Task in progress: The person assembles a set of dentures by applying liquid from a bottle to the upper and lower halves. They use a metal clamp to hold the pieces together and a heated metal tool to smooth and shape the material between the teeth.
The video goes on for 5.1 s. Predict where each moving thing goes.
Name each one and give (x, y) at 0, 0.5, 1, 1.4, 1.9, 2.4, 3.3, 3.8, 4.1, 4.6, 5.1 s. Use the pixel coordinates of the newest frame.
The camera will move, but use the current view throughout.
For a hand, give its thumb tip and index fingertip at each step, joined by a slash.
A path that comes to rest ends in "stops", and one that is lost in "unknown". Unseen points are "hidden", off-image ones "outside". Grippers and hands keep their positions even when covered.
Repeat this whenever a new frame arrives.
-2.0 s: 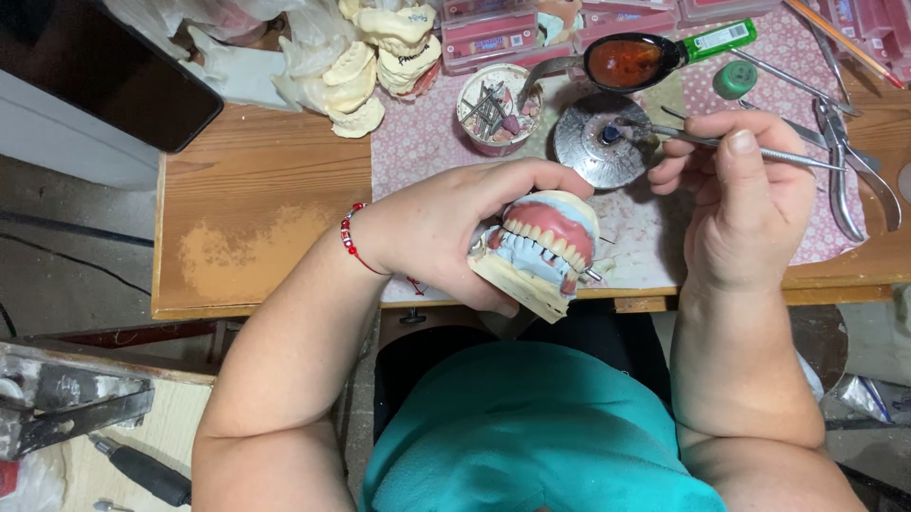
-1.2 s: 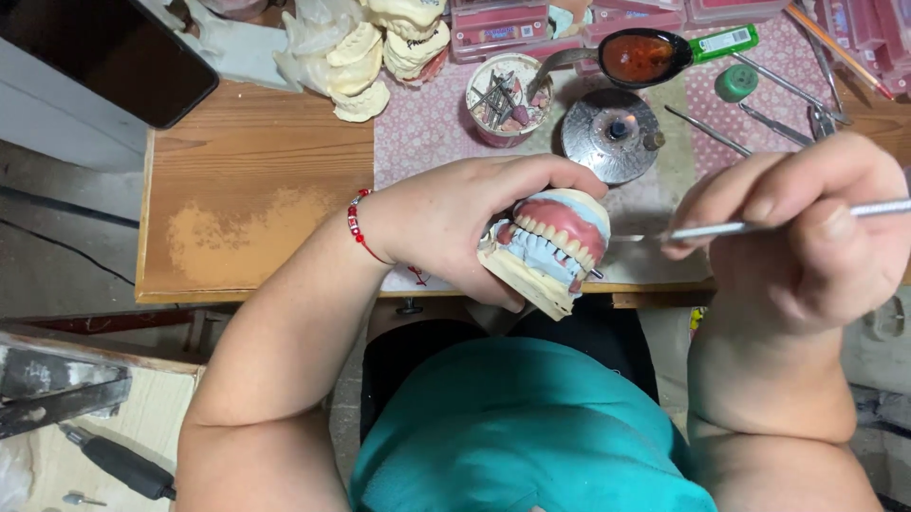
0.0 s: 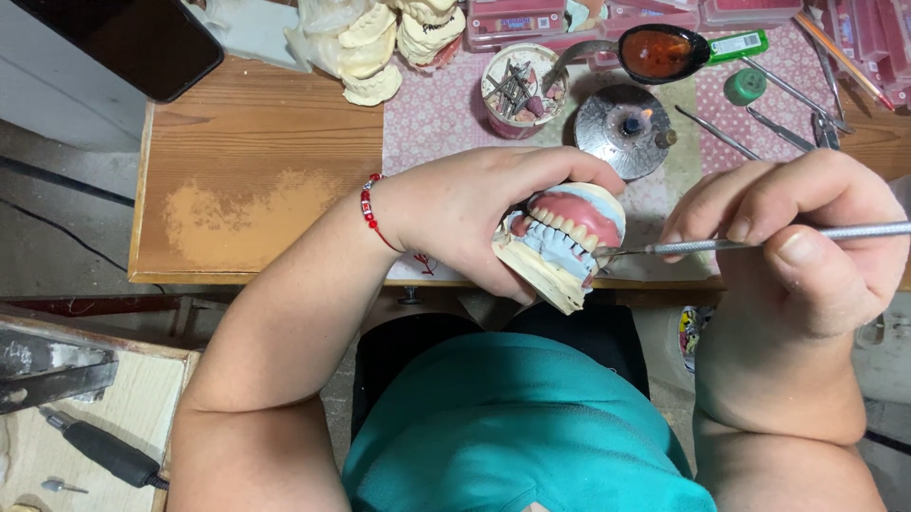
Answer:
denture model on metal articulator: (562, 245) (563, 244) (563, 245) (561, 244) (562, 244) (563, 244) (562, 233) (559, 232) stops
short metal wax carver: (776, 238) (777, 230) (777, 228) (774, 225) (844, 178) (836, 189) (730, 302) (704, 296) (705, 294) (707, 286) (709, 281)
left hand: (530, 303)/(611, 195) (534, 303)/(612, 194) (533, 305)/(614, 194) (533, 309)/(612, 195) (524, 310)/(614, 181) (528, 321)/(616, 177) (552, 296)/(606, 167) (545, 307)/(598, 168) (546, 304)/(598, 169) (551, 300)/(597, 166) (550, 294)/(597, 161)
right hand: (782, 239)/(753, 232) (800, 224)/(767, 220) (793, 224)/(755, 217) (820, 222)/(766, 210) outside/(853, 168) (898, 173)/(818, 176) (589, 315)/(672, 333) (588, 307)/(650, 328) (589, 305)/(648, 328) (597, 301)/(653, 320) (602, 295)/(662, 315)

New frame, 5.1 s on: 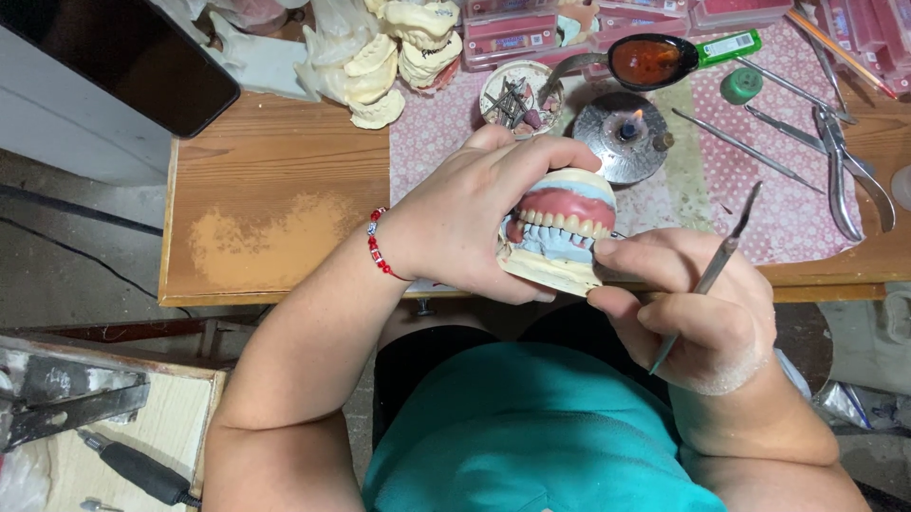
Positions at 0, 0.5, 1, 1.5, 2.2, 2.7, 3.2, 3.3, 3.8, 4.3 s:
short metal wax carver: (707, 276) (812, 235) (784, 208) (789, 195) (796, 176) (800, 181) (769, 90) (767, 94) (765, 103) (760, 134)
left hand: (555, 298)/(591, 167) (587, 282)/(593, 159) (598, 262)/(593, 162) (599, 261)/(589, 147) (597, 268)/(587, 147) (599, 270)/(583, 150) (592, 289)/(545, 166) (588, 281)/(538, 160) (591, 267)/(530, 160) (586, 273)/(533, 164)
right hand: (604, 296)/(663, 312) (704, 217)/(763, 239) (742, 166)/(777, 170) (766, 200)/(753, 194) (812, 164)/(822, 144) (781, 164)/(779, 155) (781, 71)/(756, 78) (775, 78)/(751, 78) (769, 98)/(750, 84) (760, 121)/(741, 120)

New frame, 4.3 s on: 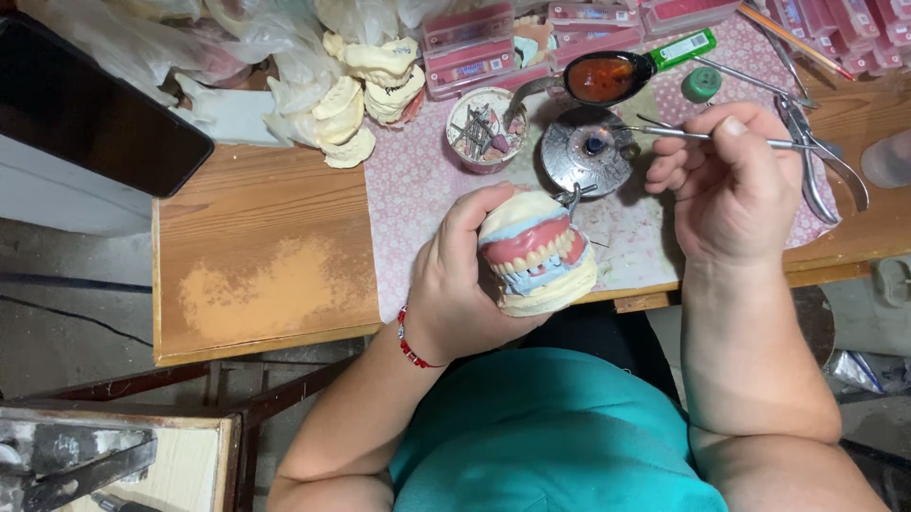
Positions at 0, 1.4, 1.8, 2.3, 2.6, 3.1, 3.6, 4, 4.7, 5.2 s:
short metal wax carver: (722, 138) (690, 238) (690, 237) (768, 125) (763, 110) (727, 142) (689, 175) (647, 168) hidden hidden
left hand: (568, 293)/(503, 195) (567, 320)/(509, 201) (565, 317)/(509, 201) (560, 318)/(505, 198) (556, 319)/(503, 197) (565, 316)/(507, 195) (564, 300)/(507, 194) (556, 286)/(497, 196) (557, 285)/(494, 199) (560, 292)/(492, 199)
right hand: (720, 127)/(702, 126) (692, 238)/(673, 227) (692, 236)/(675, 226) (761, 121)/(758, 110) (749, 104)/(749, 95) (720, 193)/(721, 153) (718, 164)/(710, 158) (646, 196)/(654, 165) (627, 180)/(642, 184) (623, 188)/(630, 168)

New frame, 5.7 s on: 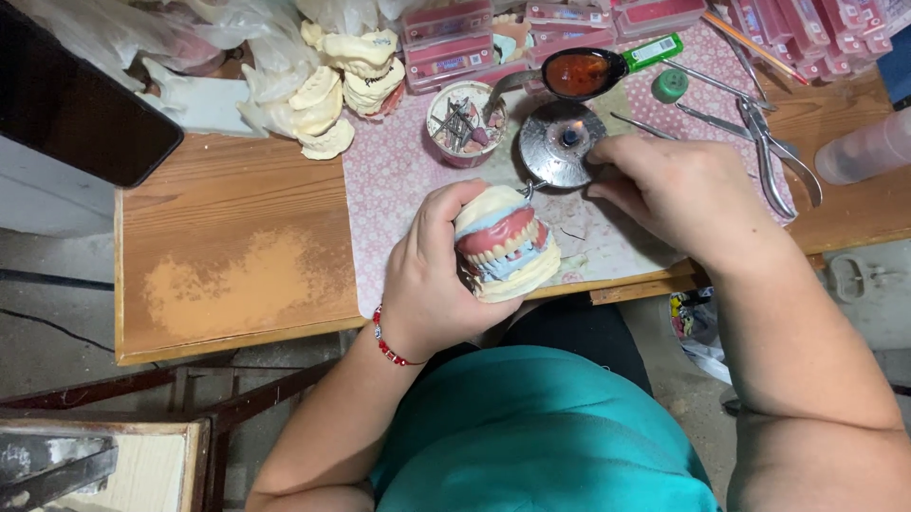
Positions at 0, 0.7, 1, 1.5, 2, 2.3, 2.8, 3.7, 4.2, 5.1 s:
long metal wax spatula: (655, 129) (655, 129) (655, 129) (655, 129) (655, 129) (655, 129) (655, 129) (655, 129) (655, 129) (693, 229)
right hand: (596, 185)/(607, 159) (589, 189)/(597, 163) (588, 184)/(603, 182) (582, 189)/(591, 167) (579, 193)/(598, 179) (566, 189)/(588, 187) (579, 198)/(585, 156) (649, 74)/(688, 87) (616, 39)/(594, 23) (740, 135)/(724, 117)

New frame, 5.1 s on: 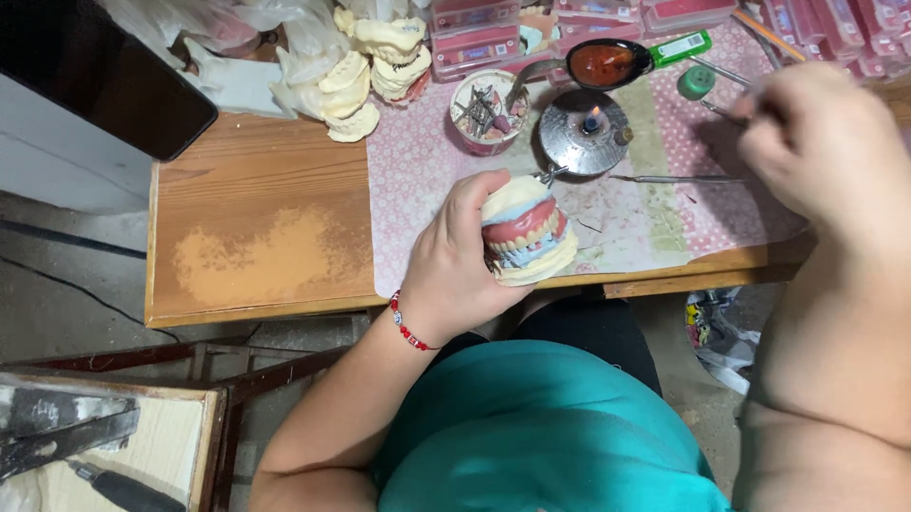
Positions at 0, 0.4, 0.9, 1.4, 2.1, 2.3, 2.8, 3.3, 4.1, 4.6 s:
denture model on metal articulator: (527, 229) (521, 232) (515, 231) (510, 231) (507, 232) (509, 232) (508, 232) (508, 232) (510, 233) (516, 232)
long metal wax spatula: (700, 213) (711, 252) (626, 264) (595, 273) (586, 282) (585, 283) (581, 283) (584, 279) (560, 300) (623, 265)
left hand: (550, 267)/(500, 180) (553, 261)/(490, 183) (557, 241)/(488, 183) (551, 246)/(487, 183) (547, 236)/(485, 184) (547, 241)/(484, 185) (546, 242)/(486, 184) (549, 240)/(484, 185) (544, 241)/(486, 184) (555, 243)/(487, 183)
right hand: (764, 130)/(749, 113) (618, 237)/(648, 206) (581, 266)/(621, 264) (575, 269)/(614, 270) (572, 268)/(611, 273) (571, 269)/(608, 273) (571, 274)/(607, 276) (571, 270)/(608, 270) (562, 283)/(594, 286) (618, 245)/(664, 248)

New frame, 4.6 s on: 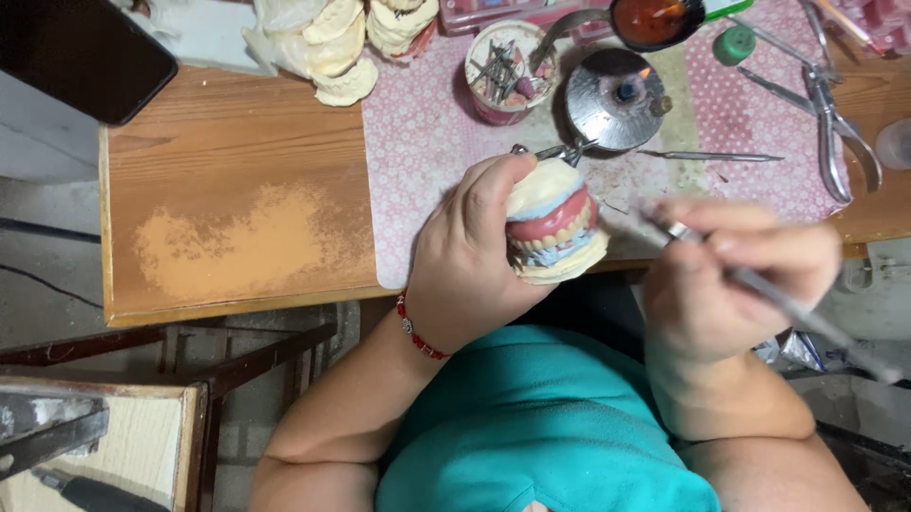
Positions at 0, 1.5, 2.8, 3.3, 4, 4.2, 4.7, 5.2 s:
long metal wax spatula: (762, 287) outside (764, 252) (763, 245) (763, 241) (762, 245) (766, 256) (768, 243)
left hand: (595, 233)/(522, 162) (581, 246)/(521, 164) (590, 224)/(522, 165) (592, 228)/(524, 163) (592, 223)/(525, 163) (591, 225)/(524, 164) (598, 238)/(522, 164) (594, 237)/(524, 165)
right hand: (679, 239)/(732, 244) outside (629, 237)/(677, 231) (632, 231)/(676, 226) (631, 229)/(679, 224) (627, 234)/(674, 228) (627, 247)/(673, 237) (637, 239)/(685, 233)

